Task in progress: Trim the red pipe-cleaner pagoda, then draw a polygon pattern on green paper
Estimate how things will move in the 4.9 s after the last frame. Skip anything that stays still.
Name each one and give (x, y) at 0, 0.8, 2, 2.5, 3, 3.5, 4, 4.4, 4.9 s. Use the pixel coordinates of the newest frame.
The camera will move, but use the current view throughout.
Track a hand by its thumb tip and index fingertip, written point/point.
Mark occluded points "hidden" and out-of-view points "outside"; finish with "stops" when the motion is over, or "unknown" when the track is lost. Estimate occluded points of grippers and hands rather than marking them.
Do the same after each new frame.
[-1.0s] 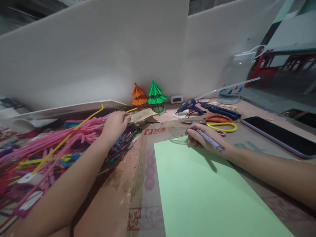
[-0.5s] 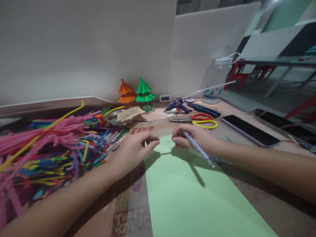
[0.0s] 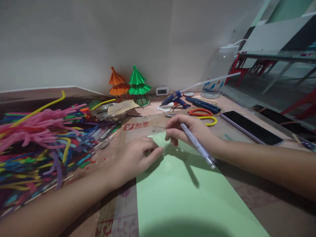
purple pen: (197, 145) (188, 143) (178, 150) (184, 151) stops
clear plastic protractor: (159, 137) (163, 142) (162, 146) (162, 146) stops
left hand: (161, 147)/(157, 157) (153, 141)/(150, 150) (156, 149)/(158, 141) (157, 153)/(159, 148) (156, 151)/(158, 149) (153, 151)/(158, 148) stops
right hand: (164, 134)/(168, 131) (168, 133)/(168, 130) (166, 143)/(162, 137) (170, 150)/(165, 142) (171, 147)/(167, 144) stops

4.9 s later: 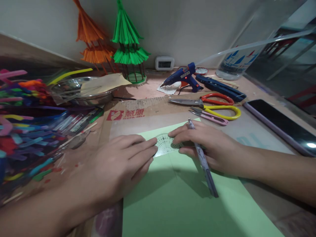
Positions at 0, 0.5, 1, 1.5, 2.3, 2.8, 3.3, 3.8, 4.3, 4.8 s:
purple pen: (202, 159) (203, 159) (203, 159) (203, 159) (251, 147) (180, 114) (175, 111) (173, 113) stops
clear plastic protractor: (164, 145) (164, 145) (164, 145) (164, 145) (162, 145) (158, 150) stops
left hand: (152, 158)/(158, 149) (152, 157)/(158, 149) (152, 158)/(158, 149) (151, 158)/(157, 150) (145, 160)/(152, 160) (144, 163)/(148, 167) (146, 161)/(148, 166) (146, 164)/(146, 169) (144, 162)/(149, 166) (144, 160)/(151, 162)
right hand: (180, 151)/(174, 146) (181, 152)/(174, 148) (180, 151)/(175, 148) (181, 151)/(175, 149) (180, 141)/(163, 136) (138, 135)/(155, 134) stops

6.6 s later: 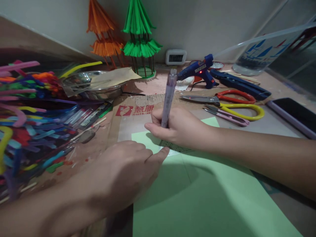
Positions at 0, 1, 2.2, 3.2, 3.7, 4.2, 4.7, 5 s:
purple pen: (168, 102) (168, 103) (168, 103) (242, 184) (199, 140) (225, 165) (225, 163) (241, 161)
clear plastic protractor: (171, 148) (171, 148) (171, 148) (172, 145) (170, 119) (177, 118) stops
left hand: (156, 159)/(160, 160) (155, 159)/(163, 158) (154, 161)/(162, 158) (156, 161)/(163, 152) (148, 160)/(151, 165) (157, 159)/(146, 166) (60, 88)/(87, 89) (145, 188)/(172, 163)
right hand: (145, 127)/(163, 130) (145, 127)/(162, 129) (145, 127)/(162, 129) (190, 165)/(183, 159) (177, 134)/(173, 126) (206, 144)/(206, 151) (202, 140)/(211, 147) (206, 137)/(216, 140)

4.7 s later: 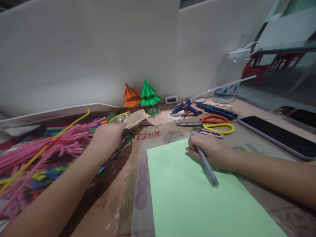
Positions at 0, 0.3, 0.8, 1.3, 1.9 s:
purple pen: (205, 162) (210, 157) (221, 181) (228, 193) (220, 183)
clear triangular ruler: hidden (180, 152) (177, 161) (179, 165) (178, 163)
left hand: (116, 127)/(124, 126) (156, 167)/(168, 157) (170, 173)/(170, 170) (166, 174)/(172, 171) (172, 166)/(173, 167)
right hand: (189, 149)/(196, 152) (189, 146)/(195, 147) (201, 170)/(199, 178) (202, 179)/(203, 187) (195, 170)/(201, 182)

